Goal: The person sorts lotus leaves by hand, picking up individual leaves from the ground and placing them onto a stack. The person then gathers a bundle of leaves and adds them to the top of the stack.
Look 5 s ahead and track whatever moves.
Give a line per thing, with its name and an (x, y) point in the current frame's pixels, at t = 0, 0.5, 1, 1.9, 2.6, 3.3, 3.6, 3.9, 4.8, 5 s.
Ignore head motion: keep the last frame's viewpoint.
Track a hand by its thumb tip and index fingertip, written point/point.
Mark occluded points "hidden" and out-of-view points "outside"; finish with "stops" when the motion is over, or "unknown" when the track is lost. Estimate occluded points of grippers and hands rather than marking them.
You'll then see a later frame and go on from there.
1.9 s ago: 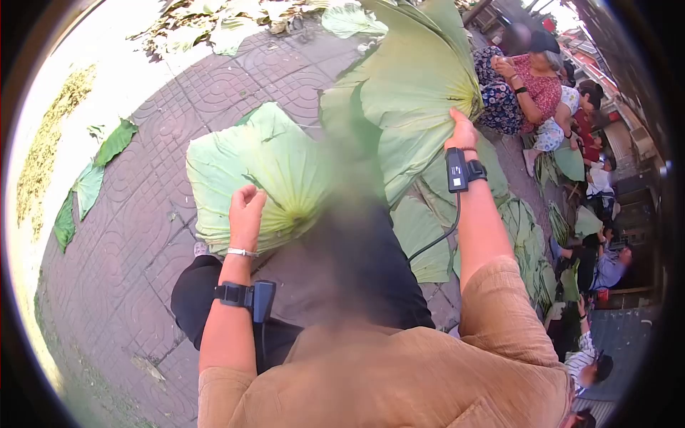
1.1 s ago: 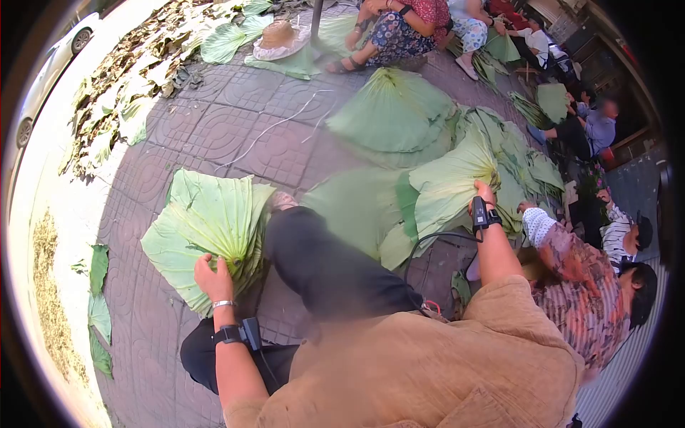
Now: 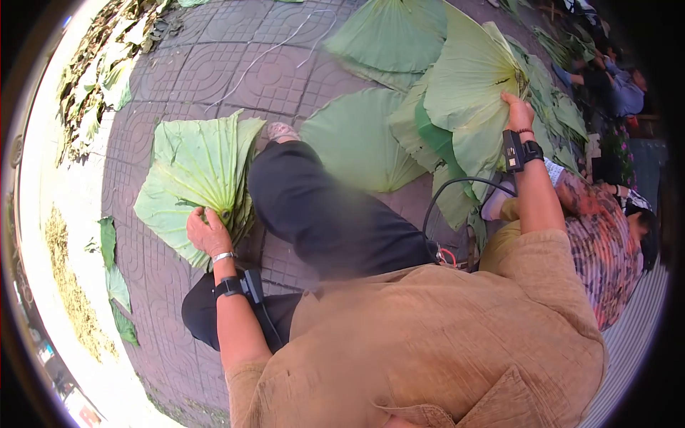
bundle of folded lotus leaves: (473, 91) (382, 50) (375, 115) (373, 131) (341, 199) stops
left hand: (208, 210)/(200, 210) (208, 208)/(201, 209) (210, 208)/(202, 207) (209, 210)/(201, 209) (196, 231)/(187, 229) (181, 245)/(184, 241) (182, 245)/(187, 244) (187, 245)/(193, 240) (166, 256)/(169, 252) (165, 258)/(168, 254)
right hand: (504, 92)/(508, 93) (429, 100)/(433, 79) (407, 152)/(400, 145) (396, 187)/(389, 176) (362, 120)/(360, 105) (231, 208)/(227, 205) (220, 207)/(219, 212) (213, 203)/(211, 208) (224, 212)/(223, 211) (216, 212)/(218, 213)

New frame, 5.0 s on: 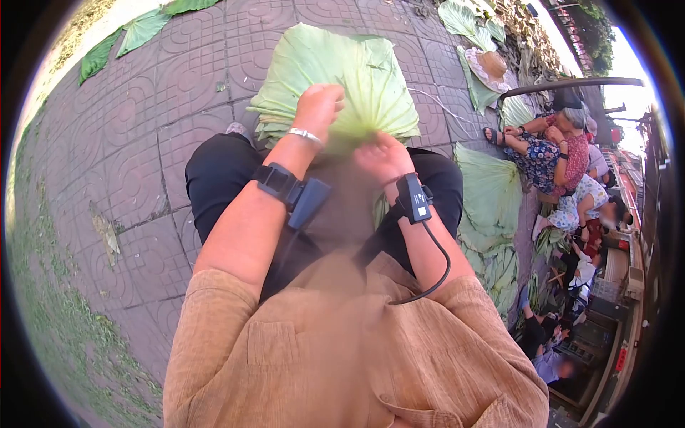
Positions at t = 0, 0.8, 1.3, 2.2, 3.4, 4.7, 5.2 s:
thin bundle of folded lotus leaves: (339, 78) (434, 43) (468, 164) (420, 211) (413, 208) (465, 221) hidden
left hand: (343, 90)/(339, 91) (350, 89)/(351, 91) (357, 108)/(355, 110) (358, 126)/(354, 124) (358, 126)/(354, 126) (356, 129)/(351, 125) (366, 113)/(362, 108)
right hand: (381, 133)/(372, 132) (519, 87)/(505, 68) (525, 206)/(520, 199) (424, 245)/(416, 240) (411, 243)/(401, 239) (504, 175)/(496, 170) (395, 133)/(387, 134)

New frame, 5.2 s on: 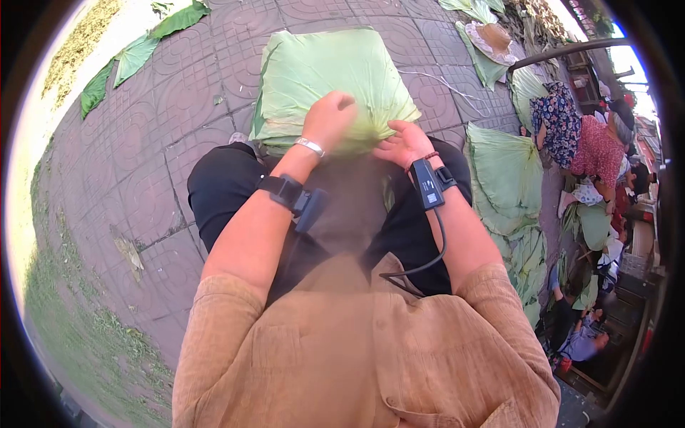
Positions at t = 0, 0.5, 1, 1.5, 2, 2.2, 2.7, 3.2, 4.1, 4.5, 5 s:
bundle of folded lotus leaves: (332, 80) (328, 80) (327, 79) (332, 77) (332, 80) (332, 80) (332, 79) (326, 73) (506, 118) (499, 168) (457, 188)
left hand: (352, 107)/(348, 103) (345, 106)/(342, 102) (350, 108)/(345, 106) (346, 106)/(342, 102) (349, 105)/(344, 101) (347, 106)/(342, 102) (347, 105)/(343, 101) (343, 97)/(341, 95) (353, 149)/(348, 135) (360, 155)/(355, 144) (352, 150)/(350, 141)
right hand: (390, 123)/(384, 125) (377, 137)/(376, 134) (379, 130)/(376, 130) (384, 116)/(379, 113) (388, 128)/(387, 127) (391, 127)/(389, 125) (389, 114)/(380, 114) (391, 100)/(379, 96) (562, 162)/(554, 150) (538, 199)/(531, 192) (457, 223)/(450, 220)

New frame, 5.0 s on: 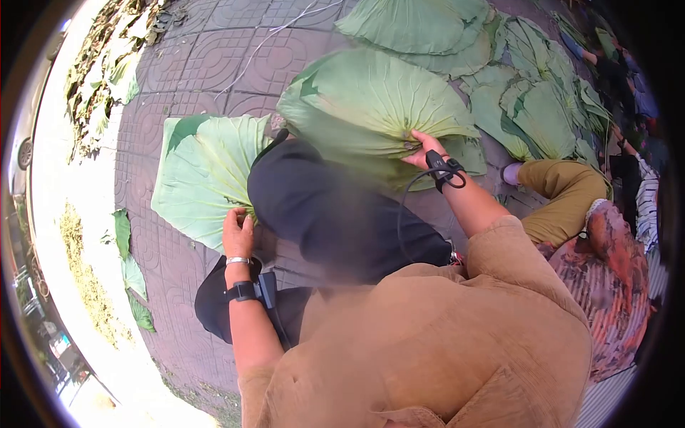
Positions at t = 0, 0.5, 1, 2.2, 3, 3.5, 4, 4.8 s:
bundle of folded lotus leaves: (375, 102) (375, 116) (372, 147) stops
bunch of folded lotus leaves: (207, 171) (207, 171) (207, 171) (192, 192) (209, 171) (195, 191) (193, 177) (188, 194)
left hand: (250, 218)/(243, 213) (252, 215)/(245, 212) (242, 222)/(238, 215) (233, 259)/(236, 256) (216, 250)/(215, 247) (213, 251)/(218, 254) (206, 255)/(209, 255) (201, 259)/(205, 260)
right hand: (412, 130)/(404, 132) (410, 150)/(408, 157) (378, 80)/(370, 81) (185, 199)/(187, 193) (253, 190)/(257, 192) (211, 206)/(212, 200) (219, 193)/(218, 185) (191, 202)/(189, 194)

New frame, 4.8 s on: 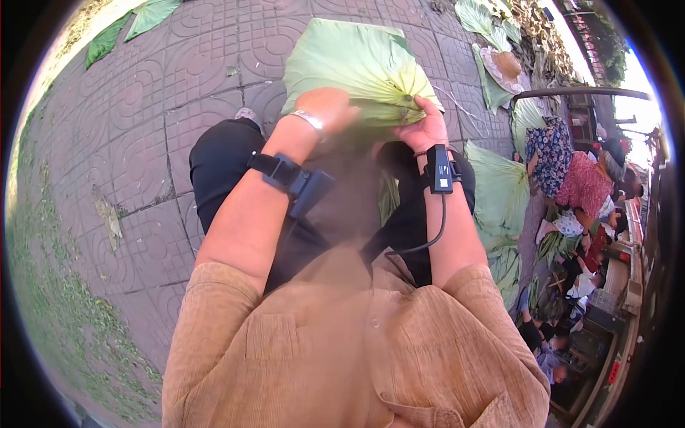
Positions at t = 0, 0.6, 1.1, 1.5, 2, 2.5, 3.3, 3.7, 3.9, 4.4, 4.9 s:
folded green lotus leaf: hidden hidden hidden hidden hidden (452, 206) (448, 209) (448, 205) (454, 207) (483, 218) (513, 158)
left hand: (356, 112)/(339, 112) (357, 106)/(340, 102) (359, 110)/(344, 102) (362, 119)/(346, 112) (369, 131)/(362, 112) (356, 142)/(365, 120) (355, 143)/(364, 123) (356, 144)/(364, 122) (354, 143)/(362, 122) (357, 146)/(363, 121) (365, 124)/(360, 103)
right hand: (416, 98)/(406, 88) (387, 134)/(375, 132) (388, 130)/(376, 126) (384, 132)/(386, 130) (498, 122)/(493, 116) (445, 245)/(441, 245) (425, 233)/(429, 233) (429, 232)/(429, 231) (439, 231)/(438, 232) (499, 234)/(495, 233) (550, 171)/(548, 166)

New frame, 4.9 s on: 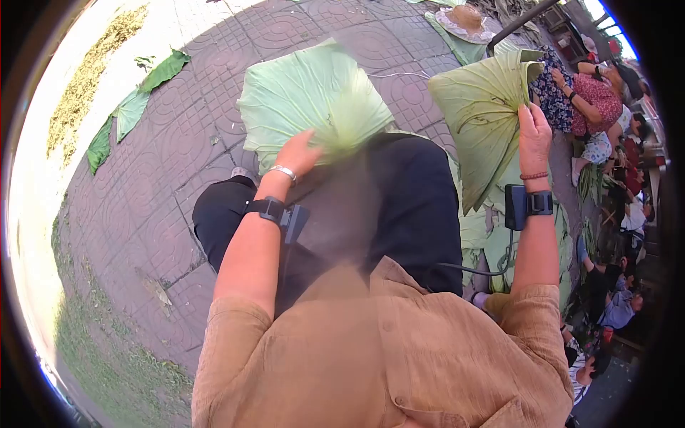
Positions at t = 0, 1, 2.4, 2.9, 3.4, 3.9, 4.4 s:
folded green lotus leaf: (484, 112) (291, 106) (307, 102) stops
left hand: (320, 149)/(312, 131) (287, 141)/(289, 141) (318, 170)/(316, 145) (321, 167)/(318, 139) (328, 173)/(322, 143) (338, 172)/(324, 148) (335, 173)/(324, 144)
right hand: (524, 108)/(521, 103) (328, 150)/(324, 144) (347, 153)/(339, 139) (353, 143)/(348, 141) (390, 108)/(391, 101) (457, 235)/(460, 232) (438, 234)/(435, 236)

